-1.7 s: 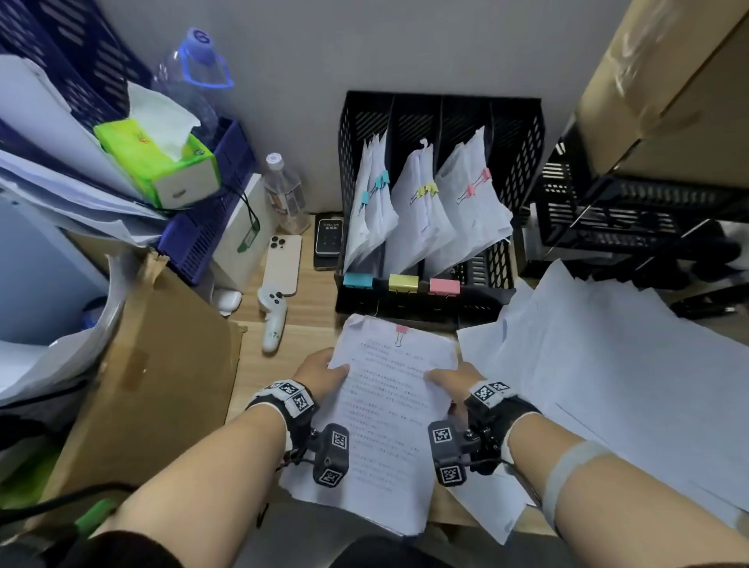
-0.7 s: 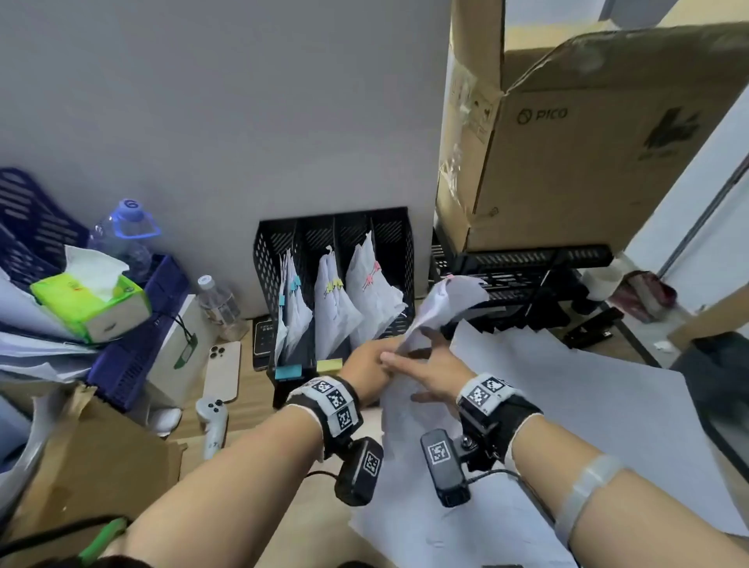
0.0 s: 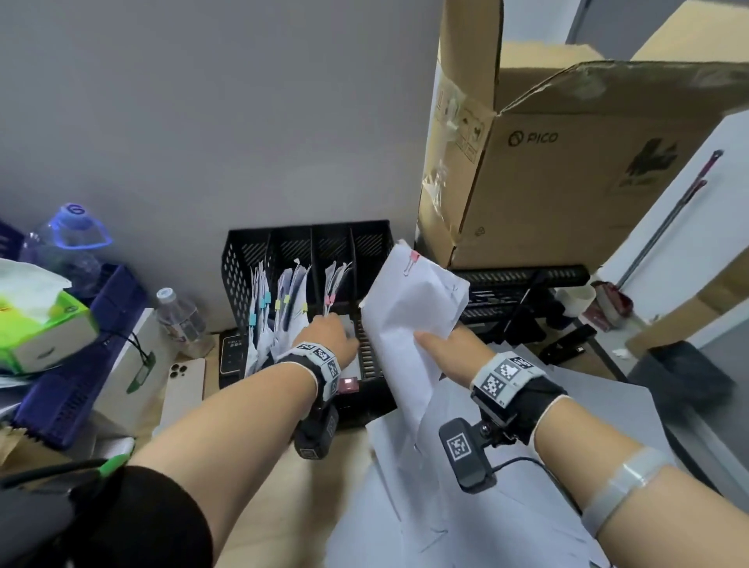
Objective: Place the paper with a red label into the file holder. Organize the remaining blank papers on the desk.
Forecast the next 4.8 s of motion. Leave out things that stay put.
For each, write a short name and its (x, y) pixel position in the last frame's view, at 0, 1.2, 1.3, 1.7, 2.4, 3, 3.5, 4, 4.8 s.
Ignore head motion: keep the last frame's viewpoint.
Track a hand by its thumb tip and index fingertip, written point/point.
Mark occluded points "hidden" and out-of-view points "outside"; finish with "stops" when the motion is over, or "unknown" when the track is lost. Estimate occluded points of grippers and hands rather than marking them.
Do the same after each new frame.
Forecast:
printed paper with red binder clip: (410, 328) (355, 311) (357, 322) stops
pile of blank white papers: (515, 480) (515, 480) (515, 480) (515, 480) (564, 438) (568, 421) (550, 435) (522, 441) (602, 428)
left hand: (351, 337)/(334, 330) (356, 340)/(354, 321) (375, 351)/(375, 347) (445, 439)/(442, 427) (493, 437)/(477, 445) (504, 417)/(495, 406) (486, 426)/(477, 424) (461, 455)/(436, 448) (566, 441)/(532, 426)
right hand: (417, 331)/(418, 337) (362, 373)/(358, 379) (382, 396)/(374, 401) (524, 484)/(518, 482) (581, 475)/(579, 479) (572, 435)/(565, 419) (566, 441)/(558, 436) (539, 471)/(535, 438) (663, 479)/(665, 459)

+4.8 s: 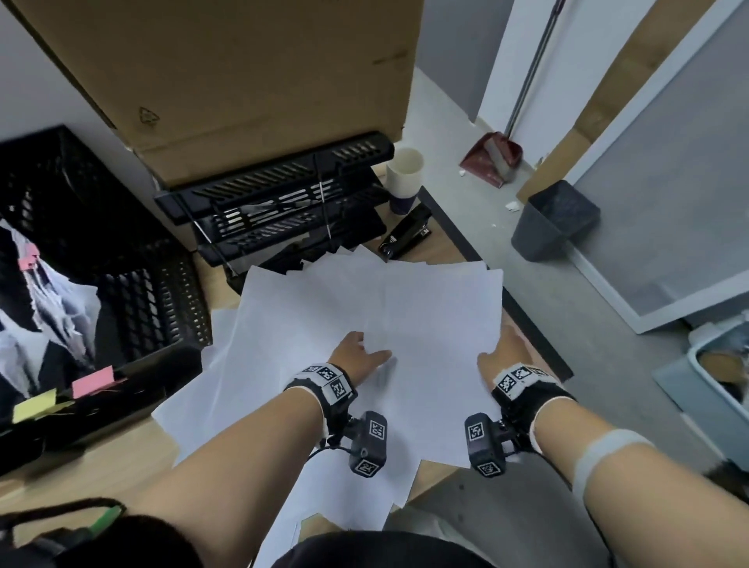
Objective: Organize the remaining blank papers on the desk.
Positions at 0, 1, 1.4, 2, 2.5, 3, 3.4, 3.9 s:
pile of blank white papers: (392, 345) (313, 370) (320, 364) (304, 349) (306, 356) (321, 369) (331, 370) (345, 383)
left hand: (391, 351)/(367, 339) (307, 363)/(271, 365) (291, 370)/(292, 361) (281, 365)/(278, 355) (269, 331)/(272, 345) (313, 354)/(304, 353) (312, 347)/(307, 357) (337, 350)/(320, 339)
right hand: (489, 355)/(496, 331) (382, 346)/(389, 322) (418, 347)/(425, 319) (416, 297)/(406, 299) (426, 340)/(421, 342) (386, 312)/(401, 324) (408, 351)/(419, 341) (410, 367)/(408, 359)

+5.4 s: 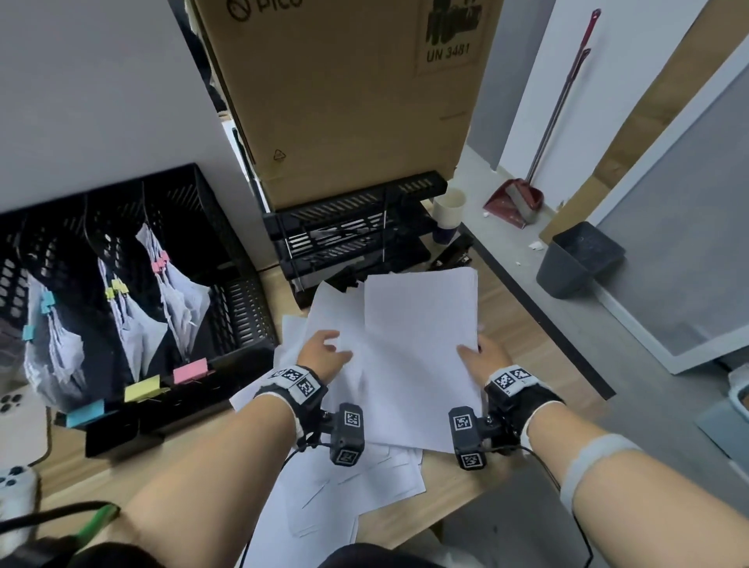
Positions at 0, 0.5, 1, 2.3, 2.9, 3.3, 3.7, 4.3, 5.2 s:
pile of blank white papers: (404, 363) (390, 363) (399, 372) (422, 384) (409, 395) (408, 400) (386, 367) (354, 274) (403, 313)
left hand: (351, 351)/(339, 334) (349, 383)/(342, 382) (340, 378)/(309, 356) (384, 353)/(383, 347) (352, 354)/(364, 353) (357, 362)/(354, 349) (326, 312)/(327, 309) (292, 265)/(291, 261) (347, 319)/(341, 302)
right hand: (462, 350)/(457, 345) (445, 368)/(467, 338) (460, 379)/(498, 345) (471, 405)/(480, 399) (455, 396)/(466, 396) (466, 407)/(467, 410) (481, 410)/(484, 415) (466, 385)/(494, 380) (477, 330)/(468, 322)

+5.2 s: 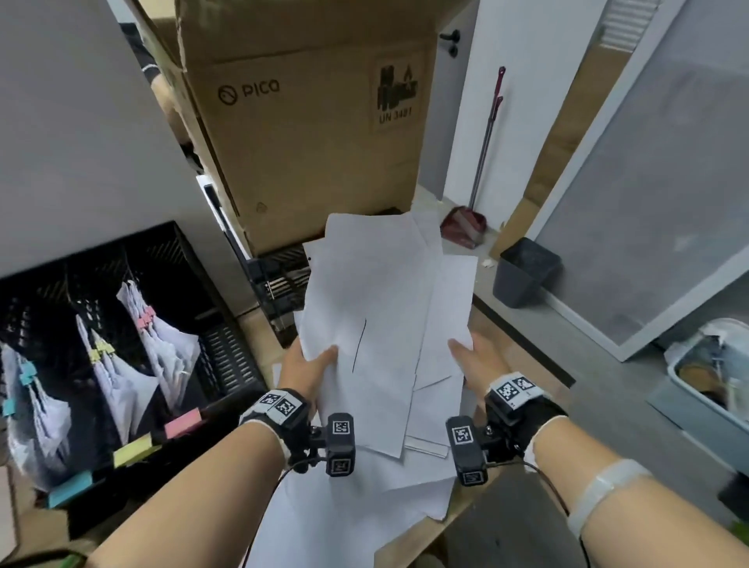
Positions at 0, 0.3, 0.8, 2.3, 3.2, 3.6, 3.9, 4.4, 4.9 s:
pile of blank white papers: (386, 334) (408, 322) (408, 292) (413, 371) (410, 421) (399, 414) (366, 446) (356, 457) (372, 361)
left hand: (335, 346)/(327, 332) (358, 343)/(349, 330) (349, 284)/(350, 271) (376, 356)/(373, 337) (379, 404)/(364, 391) (364, 414)/(359, 414) (321, 461)/(309, 460) (325, 453)/(311, 453) (345, 382)/(334, 358)
right hand: (453, 338)/(444, 332) (462, 349)/(464, 332) (458, 316)/(486, 284) (447, 381)/(449, 369) (442, 427)/(457, 419) (442, 402)/(437, 398) (406, 420)/(411, 411) (401, 441)/(400, 439) (419, 360)/(418, 343)

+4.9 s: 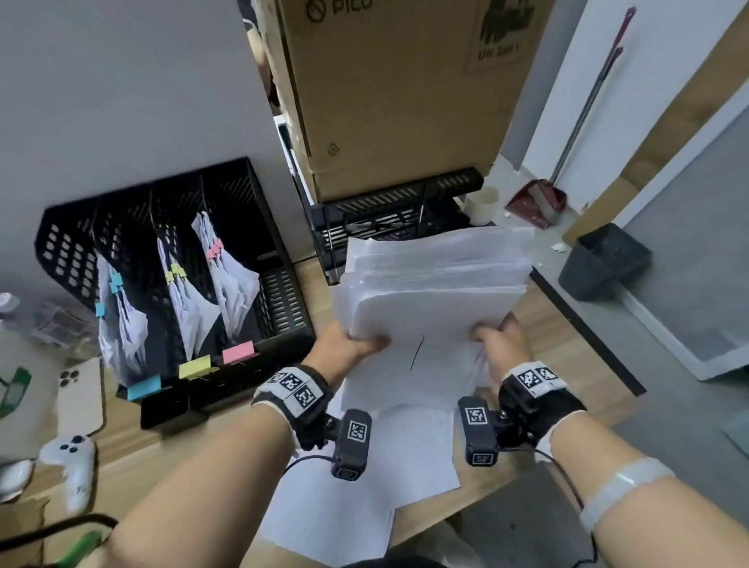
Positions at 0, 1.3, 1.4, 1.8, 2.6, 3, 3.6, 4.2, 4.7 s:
pile of blank white papers: (424, 328) (390, 418) (382, 422) (373, 417) (423, 348) (428, 359) (435, 265) (429, 323) (405, 388)
left hand: (393, 344)/(385, 318) (327, 407)/(299, 401) (332, 411)/(303, 400) (344, 399)/(329, 385) (391, 397)/(379, 399) (404, 379)/(398, 379) (390, 273)/(392, 263) (395, 297)/(387, 285) (358, 380)/(352, 355)
right hand: (473, 336)/(475, 318) (429, 411)/(435, 410) (424, 415)/(421, 412) (418, 421)/(412, 408) (439, 308)/(443, 308) (452, 323)/(442, 311) (482, 285)/(490, 259) (469, 332)/(468, 335) (437, 391)/(462, 390)

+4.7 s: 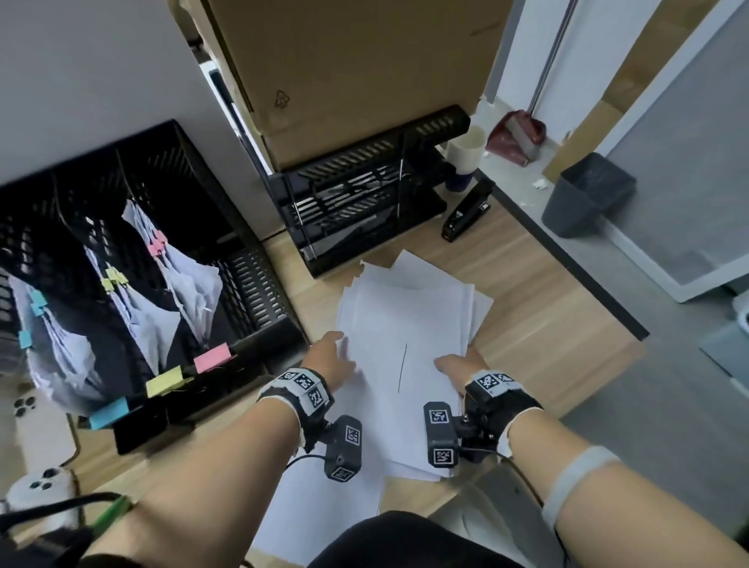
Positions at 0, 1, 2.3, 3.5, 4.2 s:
pile of blank white papers: (404, 365) (433, 380) (427, 374) (453, 283) (448, 300)
left hand: (352, 365)/(342, 337) (287, 422)/(289, 420) (385, 369)/(351, 336) (416, 280)/(393, 252) (420, 306)/(394, 262)
right hand: (439, 366)/(464, 358) (482, 375)/(510, 354) (468, 372)/(461, 353) (515, 296)/(534, 255) (498, 313)/(500, 282)

